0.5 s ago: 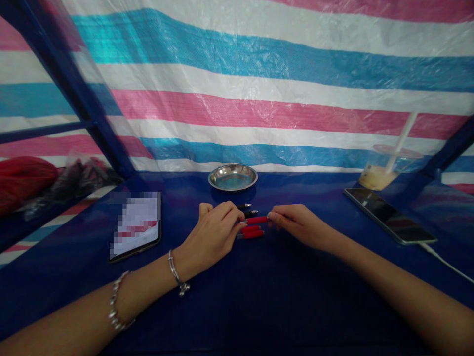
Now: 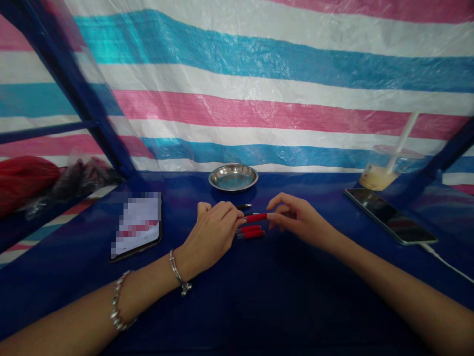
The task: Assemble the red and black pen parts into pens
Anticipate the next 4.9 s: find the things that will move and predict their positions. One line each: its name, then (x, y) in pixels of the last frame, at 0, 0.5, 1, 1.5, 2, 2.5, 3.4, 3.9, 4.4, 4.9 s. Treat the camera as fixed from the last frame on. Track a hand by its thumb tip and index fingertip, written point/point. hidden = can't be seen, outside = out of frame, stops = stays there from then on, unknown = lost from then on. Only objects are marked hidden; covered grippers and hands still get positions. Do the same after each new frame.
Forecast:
red pen: (256, 217) (256, 218) (253, 215) (247, 221) stops
black pen: (245, 210) (245, 210) (245, 210) (245, 210) (244, 214) (249, 217) (256, 214) (257, 218) (255, 213) (245, 207)
left hand: (243, 220)/(243, 221) (244, 220)/(244, 223) (240, 217)/(242, 220) (237, 218)/(234, 221) (233, 216)/(232, 215) (235, 218)/(236, 219) (241, 220)/(243, 220) (242, 221)/(245, 220) (239, 218)/(243, 218) (233, 212)/(233, 212)
right hand: (267, 217)/(269, 213) (268, 215)/(267, 212) (277, 212)/(274, 213) (297, 214)/(291, 214) (297, 214)/(292, 216) (277, 213)/(276, 211) (270, 211)/(273, 227) (268, 212)/(274, 230) (268, 217)/(270, 213) (286, 204)/(282, 206)

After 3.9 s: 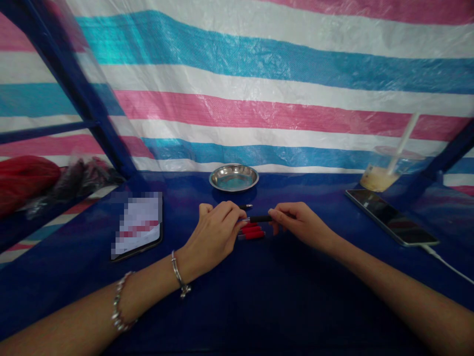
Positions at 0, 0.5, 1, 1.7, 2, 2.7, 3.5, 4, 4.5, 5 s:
black pen: (258, 219) (257, 214) (246, 207) (245, 221) stops
black pen: (244, 207) (244, 207) (242, 208) (238, 210) (247, 208) (256, 214) (256, 217) (252, 221) (242, 216) (246, 214)
left hand: (243, 222)/(246, 220) (240, 218)/(244, 219) (234, 213)/(234, 212) (228, 212)/(227, 210) (235, 211)/(236, 210) (241, 217)/(244, 215) (242, 219)/(244, 222) (241, 210)/(238, 229) (232, 213)/(232, 215) (235, 215)/(237, 215)
right hand: (270, 212)/(275, 231) (270, 218)/(271, 214) (287, 205)/(283, 206) (292, 215)/(286, 211) (276, 210)/(274, 212) (270, 211)/(272, 227) (275, 216)/(273, 220) (285, 224)/(271, 229) (287, 217)/(284, 221) (289, 221)/(283, 217)

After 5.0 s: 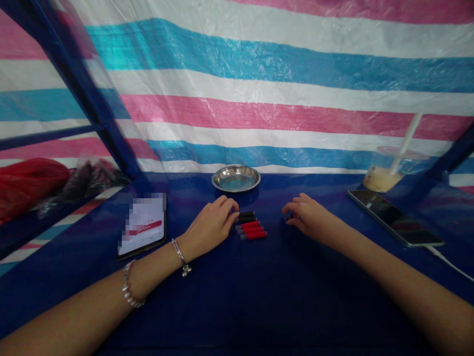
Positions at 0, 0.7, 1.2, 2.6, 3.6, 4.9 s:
red pen: (255, 235) (258, 236) (260, 224) (259, 220) (262, 226) (259, 248)
left hand: (238, 214)/(239, 215) (249, 240)/(245, 237) (248, 228)/(245, 229) (249, 225)/(245, 224) (253, 229)/(248, 227) (247, 233)/(243, 233)
right hand: (290, 221)/(284, 217) (277, 223)/(276, 220) (273, 225)/(275, 220) (272, 218)/(273, 220) (274, 226)/(285, 238) (277, 222)/(275, 219)

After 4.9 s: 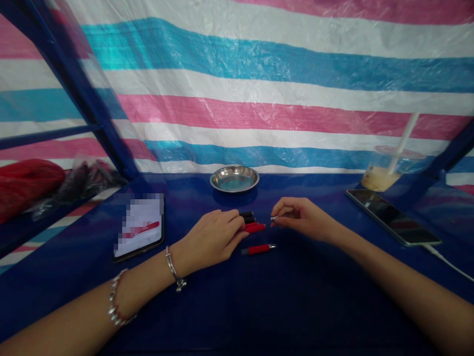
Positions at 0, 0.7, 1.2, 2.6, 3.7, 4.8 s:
right hand: (275, 222)/(274, 219) (269, 220)/(273, 223) (270, 215)/(273, 225) (298, 217)/(296, 213) (269, 229)/(272, 223) (271, 224)/(276, 232)

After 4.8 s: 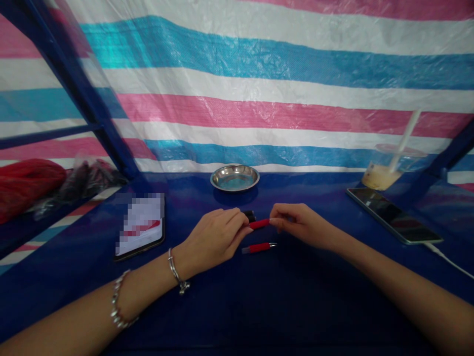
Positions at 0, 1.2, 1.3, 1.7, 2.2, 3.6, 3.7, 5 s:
red pen: (258, 224) (255, 242) stops
left hand: (250, 230)/(245, 229) (234, 221)/(236, 218) (234, 222)/(235, 218) (237, 219)/(236, 218) (243, 222)/(243, 222) (243, 223)/(243, 221) (243, 221)/(243, 220) (239, 213)/(240, 212)
right hand: (271, 223)/(276, 230) (296, 204)/(292, 203) (293, 203)/(290, 202) (276, 216)/(276, 212) (270, 220)/(270, 217) (271, 219)/(272, 222) (271, 219)/(273, 223) (276, 213)/(279, 208)

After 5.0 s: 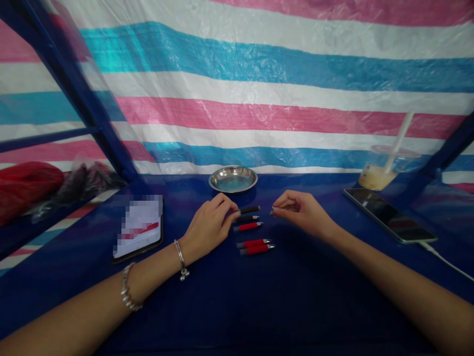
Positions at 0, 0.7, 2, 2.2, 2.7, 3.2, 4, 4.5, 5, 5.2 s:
red pen: (256, 249) (256, 249) (256, 249) (256, 249) (256, 250) (256, 245) (260, 228) (258, 221) stops
red pen: (253, 243) (253, 243) (253, 243) (253, 243) (253, 243) (253, 243) (254, 232) stops
left hand: (237, 214)/(238, 213) (240, 219)/(241, 219) (243, 218)/(242, 216) (237, 212)/(237, 210) (231, 216)/(233, 215) (243, 221)/(243, 221) (243, 222)/(237, 227) (247, 228)/(241, 228) (244, 222)/(242, 226) (247, 224)/(243, 226)
right hand: (273, 213)/(276, 209) (267, 216)/(269, 214) (268, 214)/(277, 227) (267, 213)/(273, 219) (272, 256)/(269, 247) (268, 239)/(270, 240) (271, 223)/(271, 227) (268, 217)/(271, 220) (267, 221)/(270, 210) (268, 213)/(272, 226)

